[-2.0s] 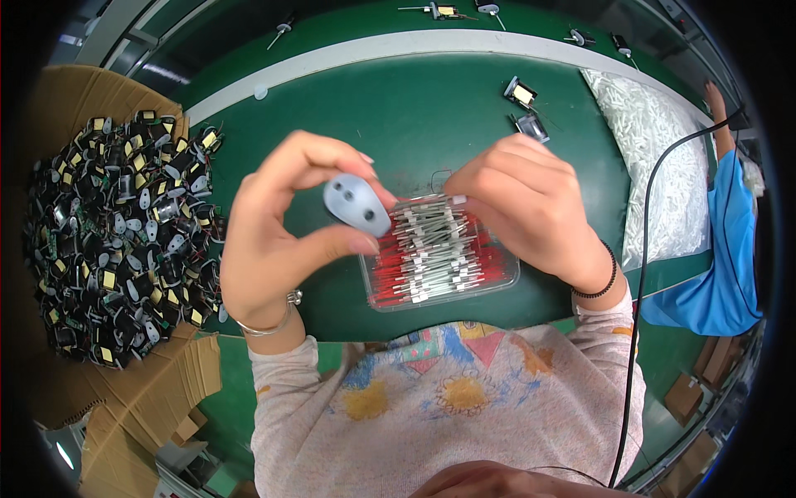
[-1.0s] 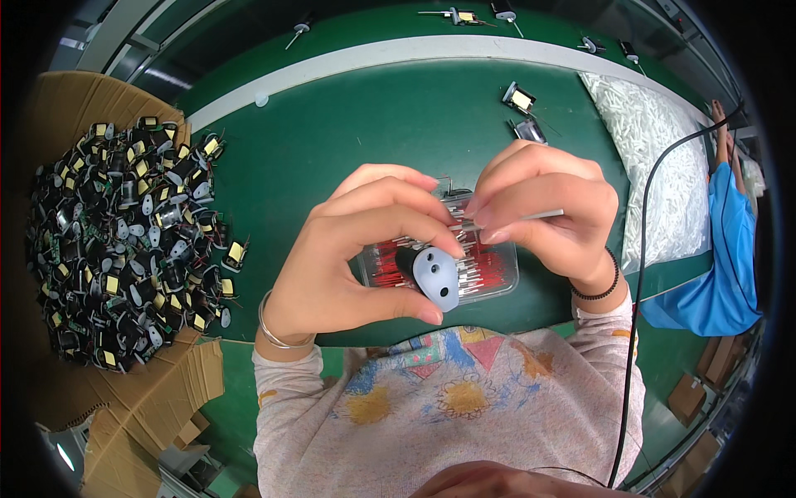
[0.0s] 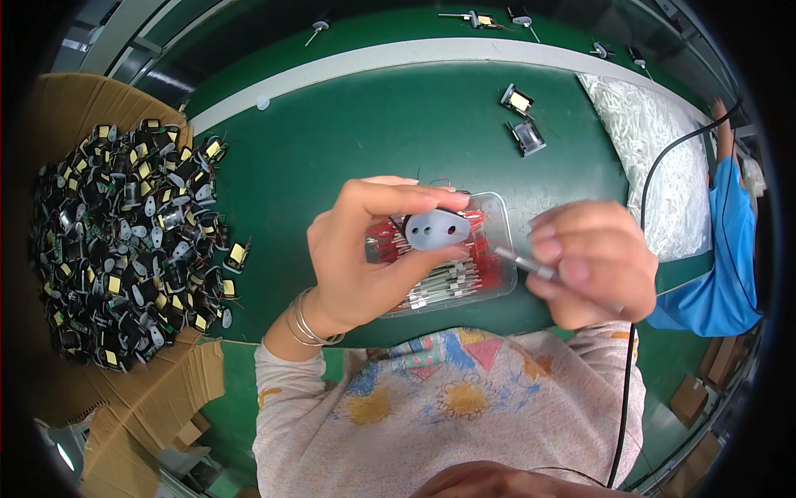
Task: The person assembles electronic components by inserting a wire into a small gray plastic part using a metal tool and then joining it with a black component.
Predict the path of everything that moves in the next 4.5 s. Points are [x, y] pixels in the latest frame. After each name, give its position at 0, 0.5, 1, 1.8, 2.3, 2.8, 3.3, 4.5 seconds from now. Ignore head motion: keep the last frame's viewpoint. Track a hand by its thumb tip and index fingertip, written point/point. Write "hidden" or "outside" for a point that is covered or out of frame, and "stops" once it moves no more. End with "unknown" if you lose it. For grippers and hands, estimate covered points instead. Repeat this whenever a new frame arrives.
black component with gray cap: [435, 229] [438, 239] [430, 238] [422, 234] [414, 230] [421, 231] [431, 235] hidden
metal rod with red wires: [544, 271] [529, 240] [520, 266] [489, 299] [480, 289] [477, 230] [478, 236] hidden
left hand: [463, 250]/[431, 196] [452, 254]/[427, 213] [457, 247]/[428, 210] [448, 239]/[413, 209] [431, 231]/[405, 204] [458, 260]/[426, 216] [437, 248]/[418, 239] [237, 268]/[235, 254]
right hand: [516, 273]/[563, 255] [515, 246]/[541, 228] [507, 272]/[537, 255] [484, 301]/[511, 297] [484, 300]/[503, 284] [501, 245]/[495, 218] [498, 240]/[482, 229] [452, 192]/[442, 178]

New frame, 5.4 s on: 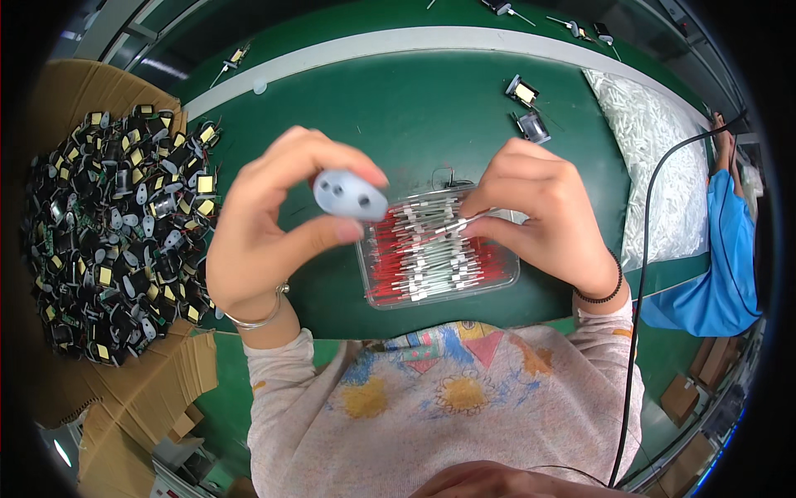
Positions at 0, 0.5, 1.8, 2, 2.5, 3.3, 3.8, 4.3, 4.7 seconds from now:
black component with gray cap: [350, 197] [413, 250] [430, 228] [423, 223] [416, 221] [403, 226] [408, 236] [404, 237] [406, 229]
metal rod with red wires: [460, 224] [468, 221] [535, 274] [520, 265] [511, 259] [504, 254] [502, 240] [489, 232] [482, 216]
left hand: [370, 242]/[368, 184] [414, 297]/[430, 249] [454, 225]/[434, 196] [448, 217]/[432, 193] [442, 217]/[433, 193] [435, 221]/[425, 198] [456, 261]/[430, 202] [457, 257]/[417, 233] [451, 244]/[410, 225]
right hand: [477, 232]/[477, 213] [488, 222]/[489, 201] [520, 277]/[541, 248] [513, 275]/[532, 251] [514, 277]/[527, 246] [511, 275]/[515, 248] [506, 244]/[510, 231] [511, 251]/[497, 226] [494, 228]/[484, 208]

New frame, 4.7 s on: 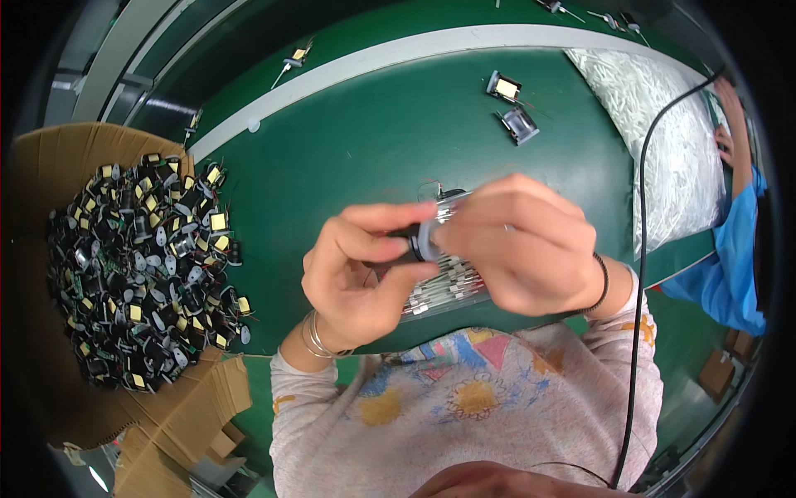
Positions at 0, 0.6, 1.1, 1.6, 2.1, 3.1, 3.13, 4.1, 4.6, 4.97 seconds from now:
black component with gray cap: [410, 243] outside stops
black component with gray cap: [234, 253] [234, 248] [235, 246] [309, 205] [364, 243] [407, 261] [412, 250] [410, 240] [400, 240] [410, 247]
metal rod with red wires: [450, 237] [511, 9] stops
metal rod with red wires: hidden hidden hidden hidden [447, 216] [545, 170] [548, 167] [468, 287] [456, 292] [444, 257]
left hand: [433, 263]/[386, 252] [249, 259]/[242, 250] [234, 261]/[227, 249] [308, 215]/[302, 194] [380, 284]/[371, 225] [420, 314]/[422, 250] [426, 303]/[423, 241] [419, 240]/[406, 217] [417, 241]/[398, 214] [419, 244]/[417, 210]
right hand: [472, 243]/[451, 228] outside [444, 194]/[430, 187] [467, 232]/[463, 223] [474, 223]/[457, 204] [532, 195]/[532, 148] [534, 197]/[537, 149] [477, 287]/[492, 279] [462, 284]/[481, 286] [464, 262]/[457, 254]

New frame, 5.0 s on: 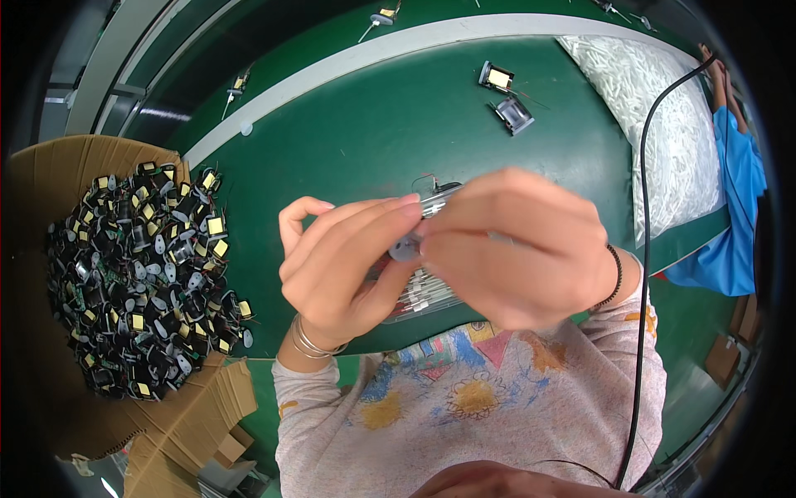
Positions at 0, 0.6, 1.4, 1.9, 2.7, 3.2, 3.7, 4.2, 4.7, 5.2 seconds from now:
black component with gray cap: [404, 244] [394, 227] [418, 211] [345, 27] stops
black component with gray cap: hidden hidden hidden [202, 220] [309, 151] [411, 246] [433, 259] [435, 264] [430, 217] [428, 243]
metal rod with red wires: [432, 253] [429, 224] [419, 210] [371, 31] stops
metal rod with red wires: hidden hidden hidden hidden hidden [435, 194] [435, 208] [441, 223] [530, 245] [499, 266]
left hand: [410, 241]/[404, 206] [401, 248]/[369, 233] [393, 238]/[359, 228] [216, 243]/[207, 222] [308, 182]/[295, 156] [402, 318]/[402, 245] [426, 326]/[429, 255] [420, 334]/[432, 261] [436, 256]/[405, 199] [441, 269]/[401, 227]
right hand: [454, 257]/[444, 248] [475, 230]/[441, 214] [430, 207]/[410, 203] [370, 18]/[368, 16] [440, 264]/[435, 256] [459, 157]/[455, 134] [450, 206]/[433, 187] [459, 213]/[443, 201] [526, 263]/[555, 212] [494, 273]/[519, 243]

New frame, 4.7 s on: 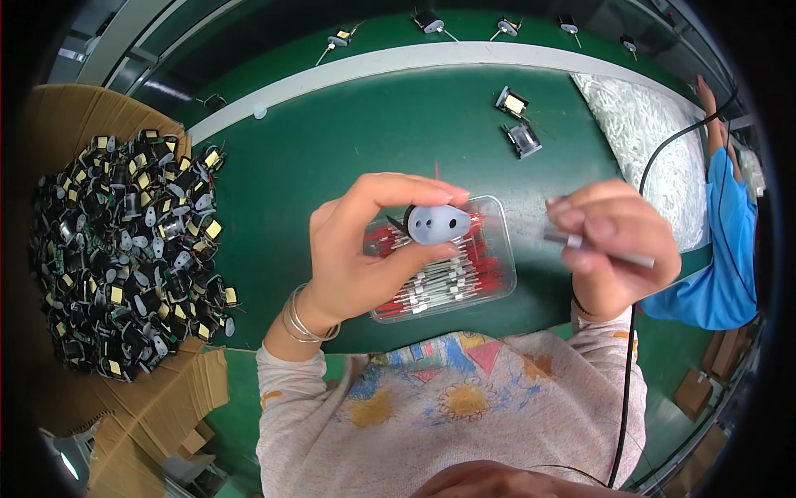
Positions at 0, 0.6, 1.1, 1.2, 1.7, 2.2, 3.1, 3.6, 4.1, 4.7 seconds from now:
black component with gray cap: [435, 224] [429, 248] [411, 239] [407, 239] [400, 240] [407, 249] [406, 238] [409, 167] [382, 20] [382, 20]
metal rod with red wires: [573, 240] [543, 257] [514, 290] [513, 290] [511, 293] [486, 264] [484, 227] [424, 148] [379, 6] hidden
left hand: [458, 255]/[442, 196] [461, 267]/[440, 220] [450, 241]/[439, 213] [450, 240]/[438, 211] [446, 241]/[436, 215] [443, 252]/[443, 218] [449, 252]/[421, 239] [413, 178]/[380, 153] [210, 181]/[203, 166] [214, 138]/[198, 135]
right hand: [554, 262]/[584, 221] [520, 272]/[552, 244] [511, 300]/[521, 286] [513, 303]/[521, 291] [505, 307]/[511, 293] [493, 272]/[493, 264] [501, 251]/[488, 215] [435, 162]/[425, 150] [398, 27]/[402, 16] [460, 245]/[448, 238]

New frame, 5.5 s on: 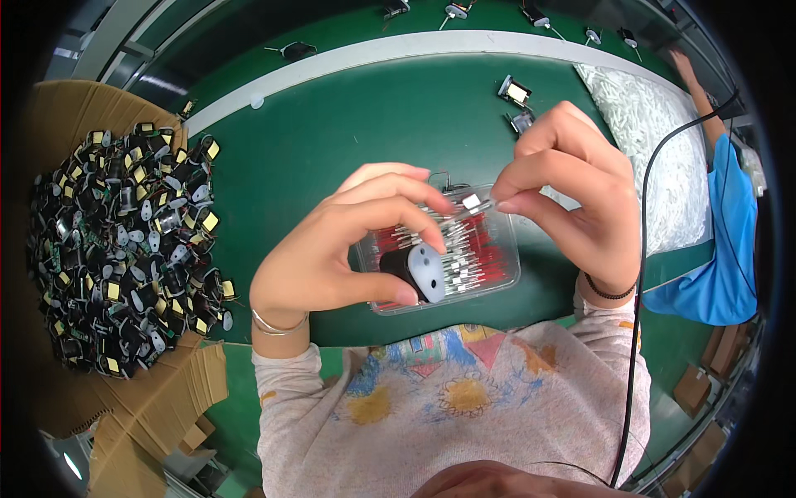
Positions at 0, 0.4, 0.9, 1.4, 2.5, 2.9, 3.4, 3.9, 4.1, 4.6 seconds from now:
black component with gray cap: [418, 270] [422, 271] [436, 219] [437, 221] [428, 218] [435, 231] [429, 233] [419, 243] [423, 238] [358, 130]
metal rod with red wires: [479, 207] [493, 209] [550, 243] [509, 268] [494, 272] [484, 237] [469, 236] [461, 232] [461, 233] [396, 112]
left hand: [411, 319]/[423, 245] [418, 334]/[432, 251] [442, 233]/[416, 192] [442, 227]/[427, 201] [431, 230]/[421, 202] [446, 242]/[435, 198] [445, 259]/[410, 233] [444, 255]/[409, 242] [449, 255]/[404, 239] [365, 146]/[338, 121]
right hand: [510, 207]/[512, 191] [504, 231]/[501, 185] [526, 262]/[563, 212] [502, 277]/[529, 252] [498, 296]/[511, 264] [499, 250]/[503, 227] [504, 253]/[485, 226] [492, 237]/[469, 223] [481, 242]/[462, 227] [400, 103]/[393, 97]

